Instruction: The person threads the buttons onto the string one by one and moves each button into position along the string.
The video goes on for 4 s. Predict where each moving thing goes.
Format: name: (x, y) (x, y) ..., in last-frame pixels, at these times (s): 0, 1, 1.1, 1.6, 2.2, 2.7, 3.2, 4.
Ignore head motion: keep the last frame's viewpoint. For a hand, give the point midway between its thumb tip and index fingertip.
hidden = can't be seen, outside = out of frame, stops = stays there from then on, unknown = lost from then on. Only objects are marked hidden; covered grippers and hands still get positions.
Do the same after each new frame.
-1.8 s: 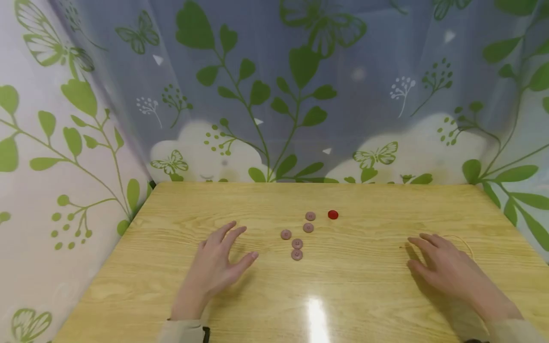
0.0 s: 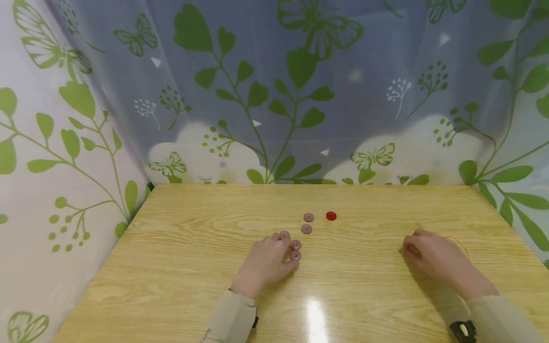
thin yellow string: (459, 242) (463, 257) (463, 257) (428, 252) (427, 255) (426, 255) (425, 255) (409, 255)
right hand: (398, 250) (390, 244) (389, 244) (385, 246) (384, 250) (384, 251) (384, 250) (377, 247)

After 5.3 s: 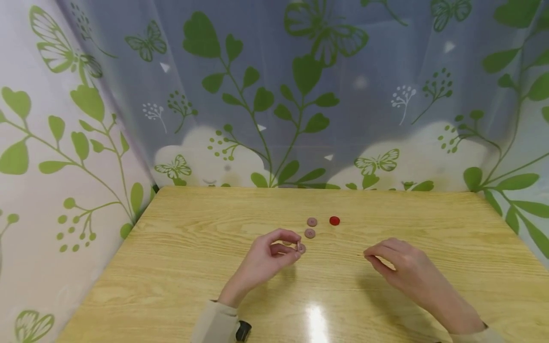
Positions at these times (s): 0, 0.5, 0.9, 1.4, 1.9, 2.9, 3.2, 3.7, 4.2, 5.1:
mauve button: (298, 246) (305, 245) (309, 249) (314, 251) (320, 253) (325, 255) (326, 256) stops
thin yellow string: (377, 258) (363, 257) (352, 256) (346, 256) (342, 255) (334, 257) stops
left hand: (300, 244) (304, 245) (309, 248) (313, 250) (319, 252) (323, 254) (325, 254) (324, 256) (324, 258) (322, 253)
right hand: (361, 255) (355, 257) (347, 257) (343, 257) (340, 255) (331, 256) stops

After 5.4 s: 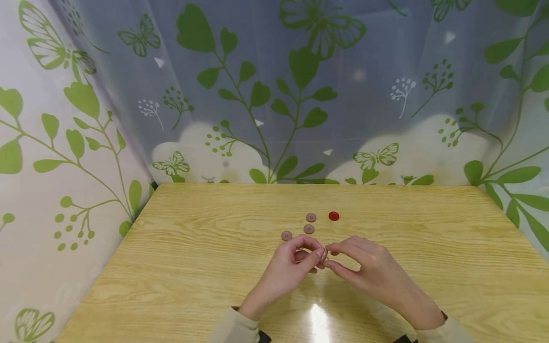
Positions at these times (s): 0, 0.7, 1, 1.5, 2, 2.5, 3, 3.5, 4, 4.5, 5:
mauve button: (323, 256) (326, 254) (324, 256) (324, 258) (327, 259) (332, 262) (338, 263) (341, 264) (345, 265) (350, 265) (353, 268)
left hand: (321, 248) (320, 247) (318, 247) (316, 248) (312, 249) (310, 250) (305, 250) (302, 249) (301, 247) (298, 244) (295, 244)
right hand: (324, 255) (322, 250) (322, 252) (323, 254) (327, 256) (332, 259) (334, 260) (338, 263) (343, 262) (347, 262) (351, 265)

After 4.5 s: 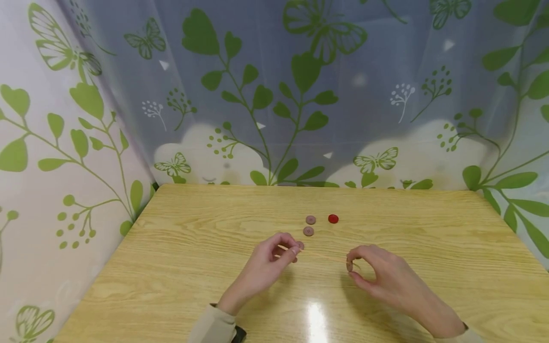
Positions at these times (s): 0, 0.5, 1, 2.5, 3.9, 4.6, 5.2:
mauve button: (349, 267) (352, 270) (356, 274) (334, 276) (334, 276) (350, 271) (344, 275)
thin yellow string: (335, 259) (336, 262) (337, 264) (334, 275) (332, 265) (351, 262) (348, 269)
left hand: (298, 245) (295, 246) (293, 246) (296, 244) (311, 239) (299, 240) (298, 243)
right hand: (347, 264) (350, 267) (353, 271) (348, 274) (325, 239) (345, 234) (349, 234)

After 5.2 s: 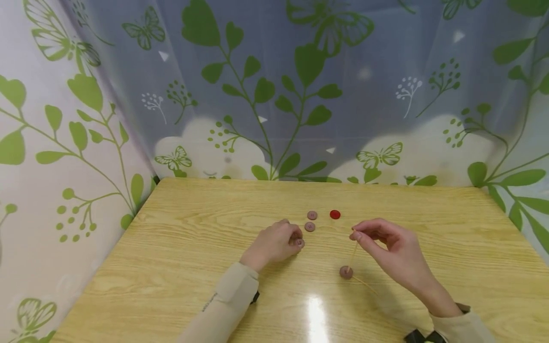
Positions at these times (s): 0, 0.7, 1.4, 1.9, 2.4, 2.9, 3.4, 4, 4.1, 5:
mauve button: (299, 242) (298, 244) (295, 237) (298, 231) (298, 230) (300, 229) (301, 233) (299, 234) (299, 234) (306, 237)
left hand: (299, 239) (298, 242) (293, 235) (296, 232) (296, 232) (300, 227) (304, 232) (301, 234) (300, 233) (308, 236)
right hand: (351, 231) (350, 233) (343, 236) (342, 238) (342, 238) (340, 238) (341, 240) (342, 239) (341, 239) (336, 241)

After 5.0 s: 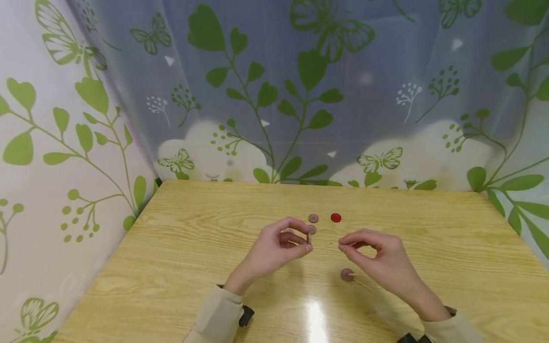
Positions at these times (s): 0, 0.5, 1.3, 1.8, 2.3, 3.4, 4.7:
mauve button: (308, 238) (315, 243) (319, 246) (320, 247) (321, 248) (323, 250) (327, 251)
thin yellow string: (353, 275) (353, 274) (353, 275) (344, 263) (330, 252) stops
left hand: (309, 237) (316, 241) (319, 244) (320, 246) (321, 247) (323, 248) (324, 252)
right hand: (338, 242) (335, 244) (333, 247) (330, 249) stops

